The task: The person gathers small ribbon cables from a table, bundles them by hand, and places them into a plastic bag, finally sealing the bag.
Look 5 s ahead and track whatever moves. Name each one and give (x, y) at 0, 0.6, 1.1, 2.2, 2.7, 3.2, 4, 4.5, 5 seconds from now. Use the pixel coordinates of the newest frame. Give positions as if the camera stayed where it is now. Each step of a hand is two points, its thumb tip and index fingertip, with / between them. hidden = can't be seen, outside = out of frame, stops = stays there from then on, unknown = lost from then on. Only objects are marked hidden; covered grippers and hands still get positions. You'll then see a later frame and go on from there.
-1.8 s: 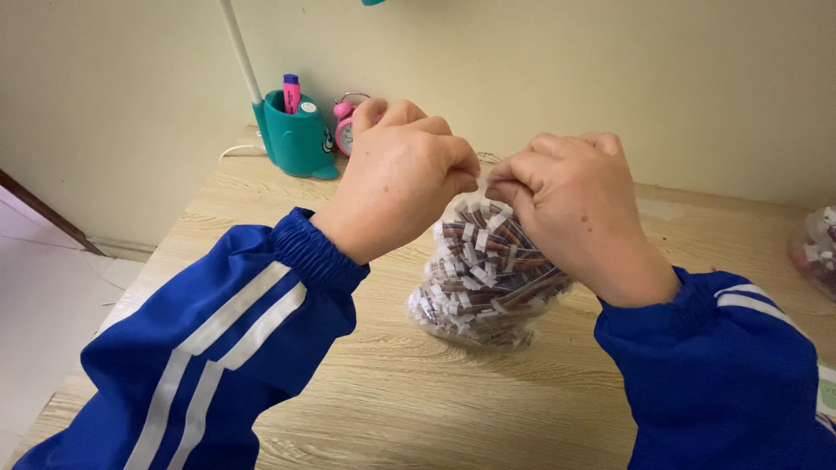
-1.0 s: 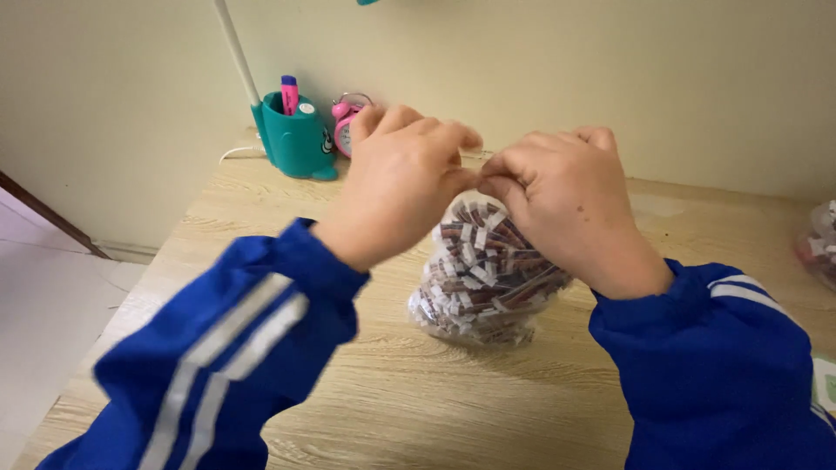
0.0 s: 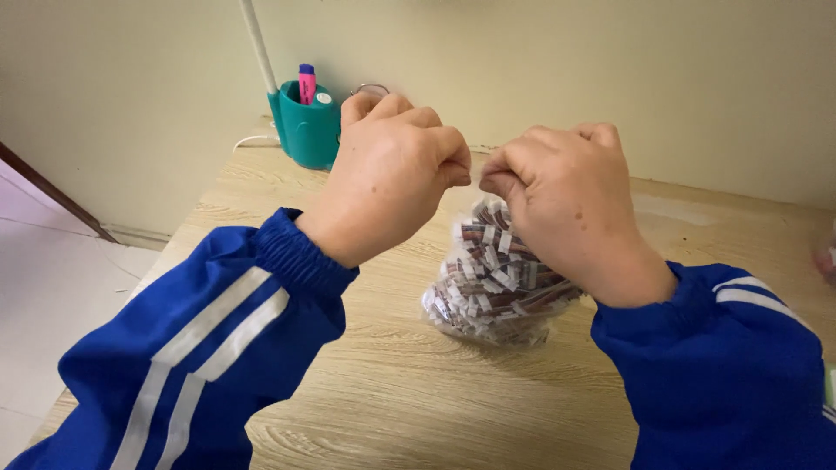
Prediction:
clear zip bag of ribbon cables: (494, 268) (498, 270) (490, 270) (508, 268) (507, 269) (502, 270) (525, 270) (533, 276) (563, 284)
left hand: (465, 163)/(454, 174) (455, 169)/(458, 170) (457, 158)/(446, 172) (496, 173)/(479, 177) (476, 177)/(460, 180) (476, 166)/(461, 180) (519, 175)/(529, 194) (589, 224)/(591, 186) (590, 192)/(587, 204)
right hand: (494, 167)/(491, 188) (484, 166)/(479, 176) (460, 168)/(474, 176) (528, 186)/(534, 197) (515, 187)/(521, 194) (504, 182)/(511, 188) (562, 183)/(580, 202) (616, 199)/(625, 207) (616, 191)/(636, 214)

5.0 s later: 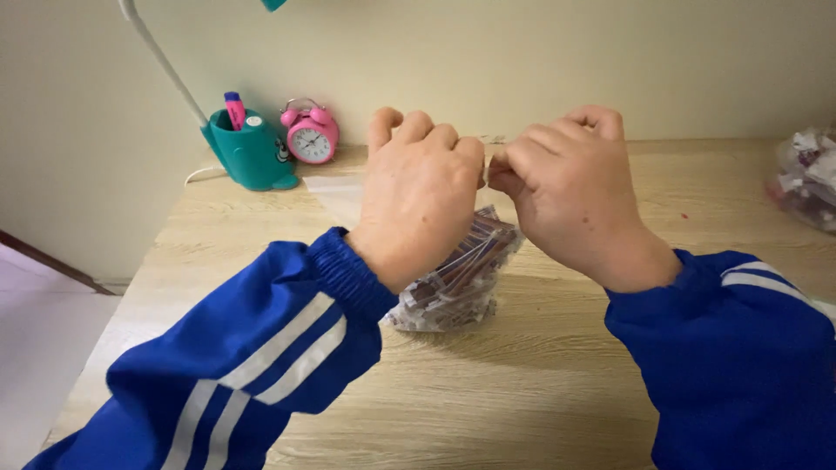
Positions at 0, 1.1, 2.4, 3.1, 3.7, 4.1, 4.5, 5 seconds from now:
clear zip bag of ribbon cables: (455, 261) (465, 258) (347, 261) (371, 280) (387, 283) (378, 277) (374, 269) (357, 301)
left hand: (461, 169)/(463, 181) (519, 181)/(518, 142) (322, 244)/(317, 245) (357, 252)/(363, 260) (341, 226)/(349, 244) (360, 244)/(343, 217) (353, 244)/(326, 213) (316, 243)/(327, 241)
right hand: (485, 164)/(508, 182) (550, 161)/(561, 176) (385, 244)/(417, 236) (356, 248)/(406, 219) (390, 222)/(398, 235) (401, 228)/(397, 225) (400, 219)/(398, 210) (364, 217)/(356, 234)

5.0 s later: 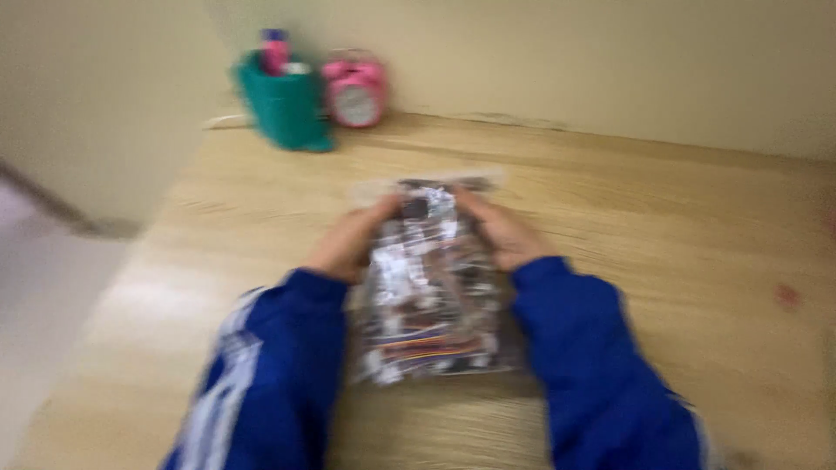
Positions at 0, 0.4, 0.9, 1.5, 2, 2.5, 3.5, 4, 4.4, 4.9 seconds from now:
clear zip bag of ribbon cables: (431, 281) (292, 279) (455, 289) (429, 242) (421, 273) (445, 282) (435, 264) (417, 276) (420, 289) (418, 292)
right hand: (451, 191)/(435, 208) (321, 198)/(321, 196) (474, 271)/(466, 264) (459, 258)/(483, 203) (453, 281)/(444, 286) (514, 233)/(483, 245) (458, 274)/(458, 240) (425, 294)/(453, 231) (432, 278)/(433, 261) (438, 247)/(458, 230)

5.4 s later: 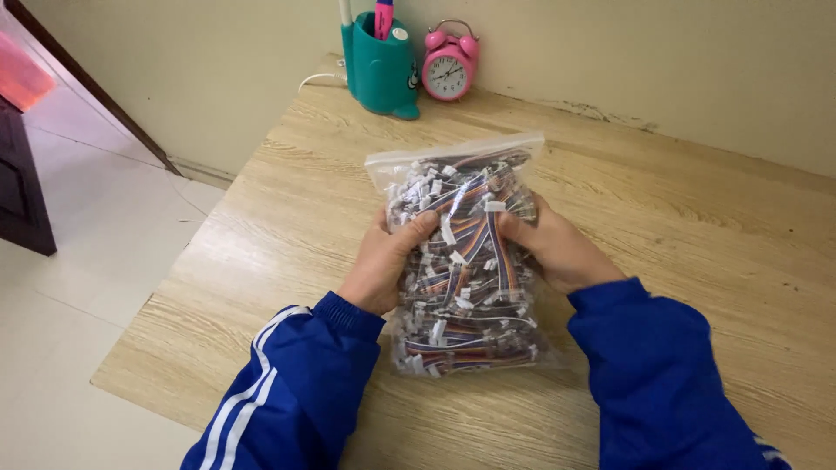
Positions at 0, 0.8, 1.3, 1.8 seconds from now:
clear zip bag of ribbon cables: (462, 257) (450, 229) (456, 233) (425, 214)
left hand: (446, 207)/(420, 194) (399, 196)/(345, 175) (464, 237)/(424, 182) (428, 280)/(429, 203)
right hand: (478, 225)/(484, 193) (515, 208)/(536, 204) (498, 218)/(518, 185) (613, 320)/(617, 269)

